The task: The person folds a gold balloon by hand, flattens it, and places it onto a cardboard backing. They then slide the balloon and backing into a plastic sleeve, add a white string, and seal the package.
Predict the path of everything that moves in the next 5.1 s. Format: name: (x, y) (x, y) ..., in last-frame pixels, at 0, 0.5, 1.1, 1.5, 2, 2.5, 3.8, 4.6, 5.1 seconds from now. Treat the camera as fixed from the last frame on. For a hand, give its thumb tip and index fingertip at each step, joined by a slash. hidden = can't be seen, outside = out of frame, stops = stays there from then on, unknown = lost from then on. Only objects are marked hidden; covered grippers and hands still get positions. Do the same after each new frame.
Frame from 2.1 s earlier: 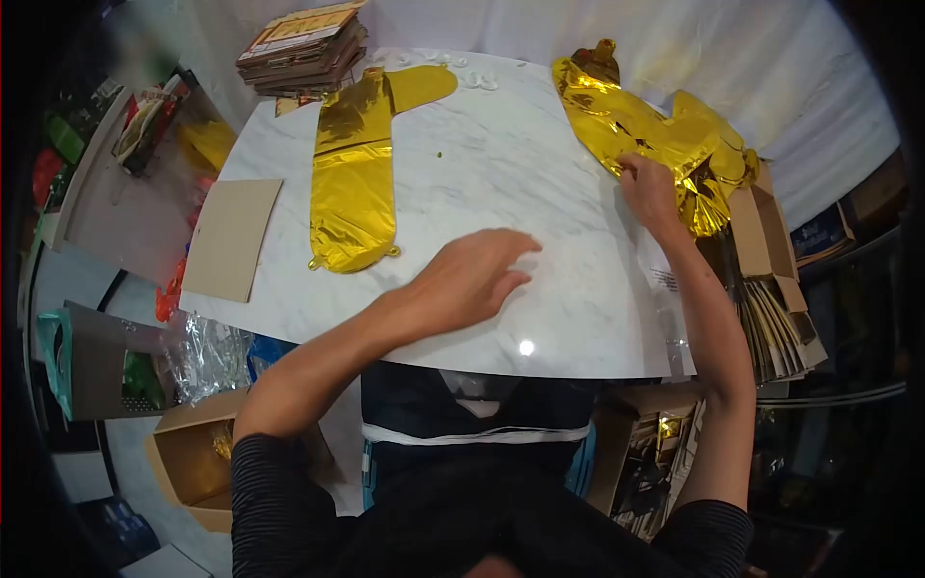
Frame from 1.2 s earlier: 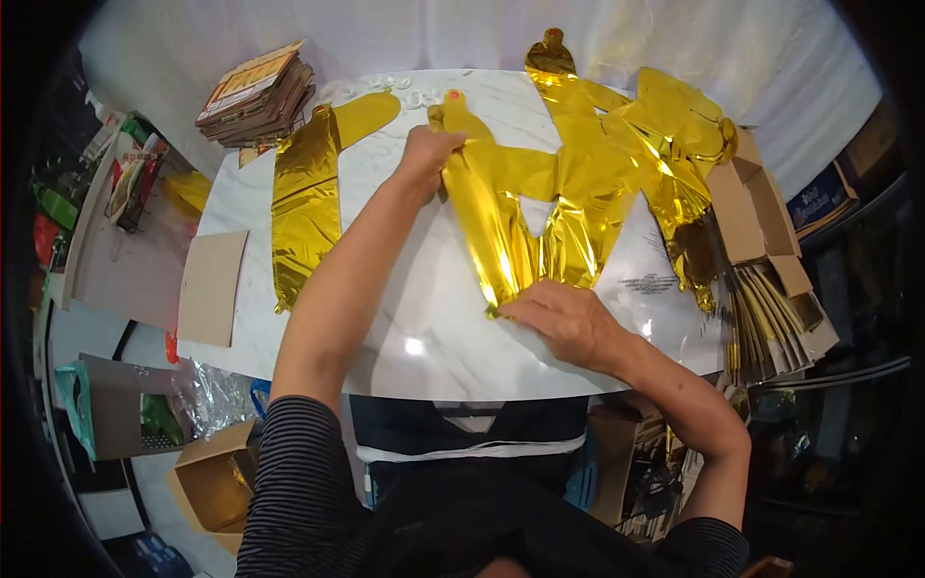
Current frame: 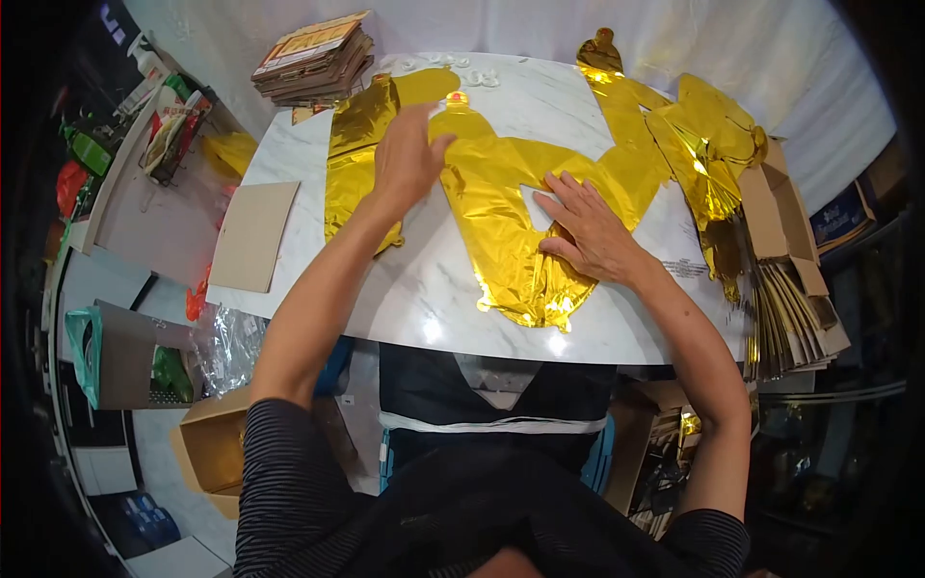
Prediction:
gold foil letter L balloon: (358, 156) (358, 156) (353, 175) (359, 168) (365, 172) (363, 171) (363, 168) (367, 166) (359, 164)
left hand: (449, 138)/(435, 109) (494, 263)/(500, 219) (334, 277)/(320, 247) (337, 231)/(336, 224) (342, 223)/(339, 223) (334, 215)/(333, 207) (355, 228)/(344, 227) (340, 216)/(337, 216) (341, 221)/(332, 221)
right hand: (544, 247)/(541, 193) (544, 241)/(542, 186) (388, 248)/(378, 239) (375, 235)/(387, 224) (370, 219)/(387, 216) (385, 249)/(367, 244) (372, 215)/(382, 215) (378, 205)/(376, 170) (350, 223)/(343, 186)

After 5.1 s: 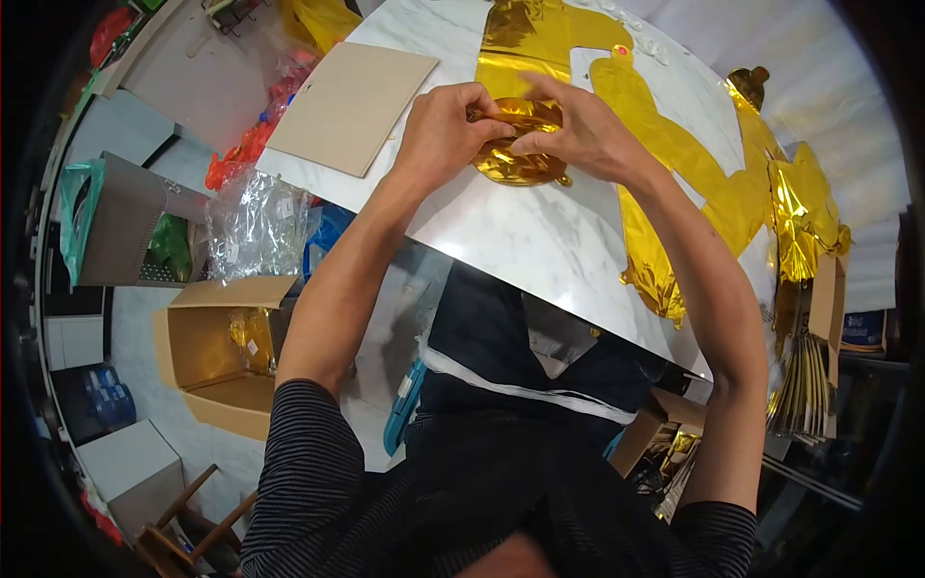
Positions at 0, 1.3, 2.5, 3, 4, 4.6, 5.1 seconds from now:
gold foil letter L balloon: (523, 72) hidden (761, 191) (673, 187) (673, 190) (693, 151) (693, 151)
gold foil letter balloon with slit: hidden hidden hidden hidden hidden (824, 241) (813, 225)

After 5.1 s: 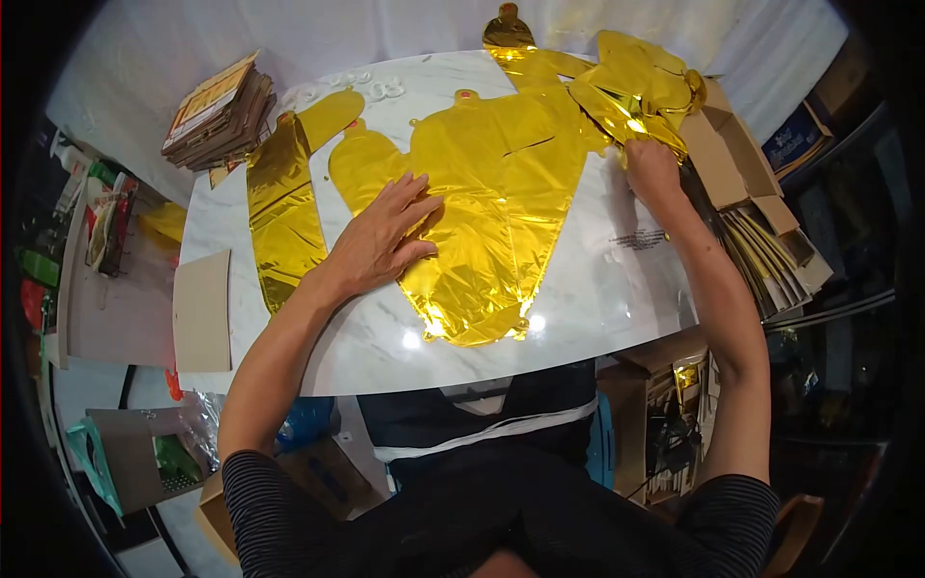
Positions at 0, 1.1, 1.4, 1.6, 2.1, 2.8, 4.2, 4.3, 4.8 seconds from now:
gold foil letter balloon with slit: (636, 108) (639, 133) (681, 116) (756, 28) (773, 59) (619, 49) (633, 36) (625, 30) (483, 205)
left hand: (430, 249)/(437, 200) (621, 141)/(618, 130) (622, 153)/(621, 139) (618, 148)/(620, 135) (676, 76)/(635, 6) (503, 10)/(492, 27) (446, 19)/(439, 19) (437, 5)/(440, 7) (409, 112)/(429, 104)
right hand: (635, 156)/(636, 156) (639, 116)/(650, 117) (693, 34)/(708, 50) (766, 9)/(786, 5) (751, 1)/(749, 8) (750, 61)/(751, 75) (829, 42)/(813, 20) unknown

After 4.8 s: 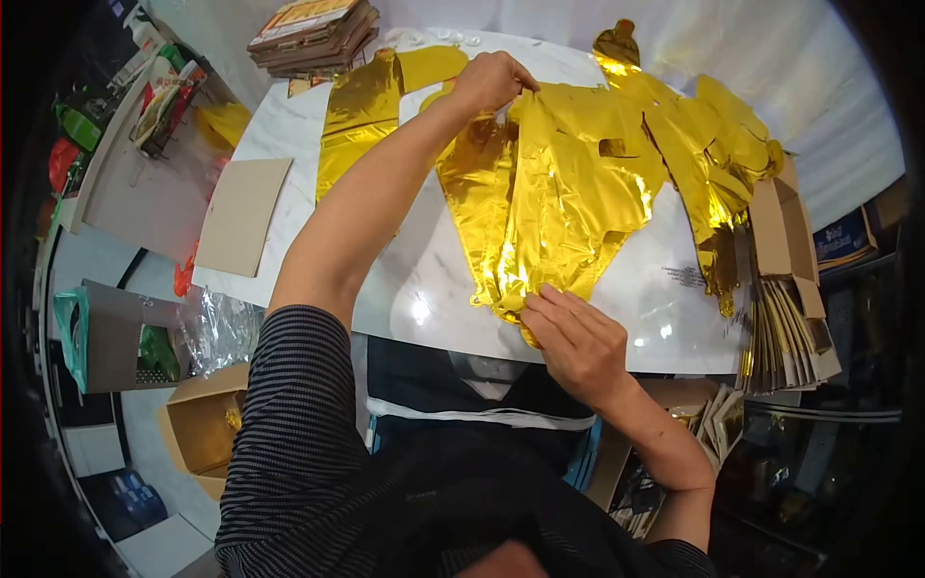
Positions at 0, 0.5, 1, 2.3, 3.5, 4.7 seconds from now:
gold foil letter A balloon: (474, 188) (474, 188) (474, 188) (474, 188) (476, 160) (546, 183)
gold foil letter balloon with slit: (567, 195) (562, 197) (560, 195) (560, 177) stops
right hand: (537, 324)/(533, 312) (520, 313)/(514, 301) (499, 331)/(507, 310) (548, 203)/(549, 172) (529, 212)/(540, 182) (532, 212)/(538, 182)

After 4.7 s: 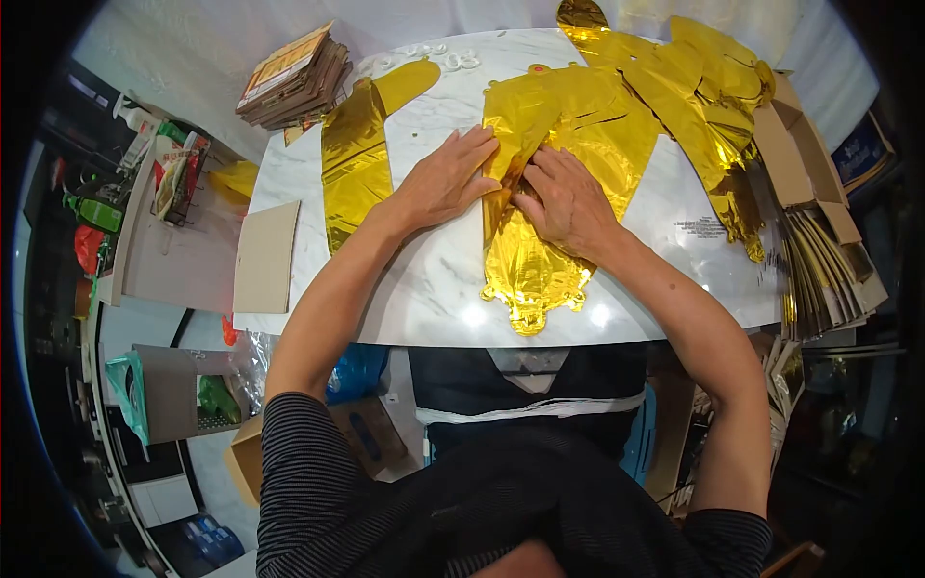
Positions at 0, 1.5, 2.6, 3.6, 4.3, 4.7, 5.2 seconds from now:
gold foil letter A balloon: (513, 166) (507, 209) (515, 204) (518, 198) (544, 192) (552, 187) (559, 183)
gold foil letter balloon with slit: (564, 159) (555, 177) (558, 194) (553, 192) (557, 191) (559, 185) (565, 183)
left hand: (491, 183)/(494, 142) (497, 185)/(502, 146) (489, 246)/(501, 188) (494, 218)/(497, 157) stops
right hand: (521, 198)/(521, 167) (523, 191)/(515, 172) (510, 142)/(486, 130) (513, 149)/(488, 130) (658, 250)/(653, 228) (632, 140)/(643, 161) (640, 128)/(661, 148)

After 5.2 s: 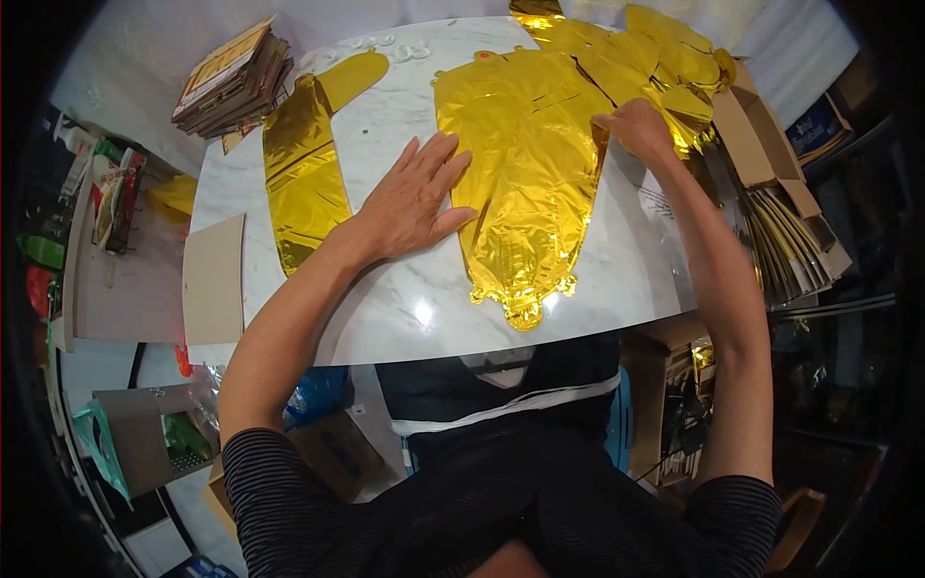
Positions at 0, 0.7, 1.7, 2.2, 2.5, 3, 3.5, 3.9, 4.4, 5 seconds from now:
gold foil letter A balloon: (517, 173) (524, 176) (509, 171) (504, 172) (501, 173) (502, 176) (506, 185) (505, 185) (500, 185) (498, 177)
gold foil letter balloon with slit: (523, 173) (530, 175) (514, 192) (509, 196) (507, 197) (505, 199) (509, 206) (508, 206) (504, 204) (502, 199)
left hand: (464, 213)/(463, 153) (467, 213)/(461, 153) (468, 213)/(462, 152) (465, 213)/(460, 154) (467, 212)/(463, 152) (470, 211)/(470, 147) (469, 210)/(480, 165) (469, 209)/(478, 165) (469, 210)/(477, 154) (469, 213)/(478, 165)
right hand: (600, 115)/(622, 134) (564, 74)/(576, 84) (453, 69)/(476, 78) (579, 186)/(556, 147) (564, 221)/(547, 178) (575, 242)/(541, 211) (585, 287)/(546, 250) (597, 307)/(573, 267) (532, 278)/(539, 210) (539, 256)/(540, 193)

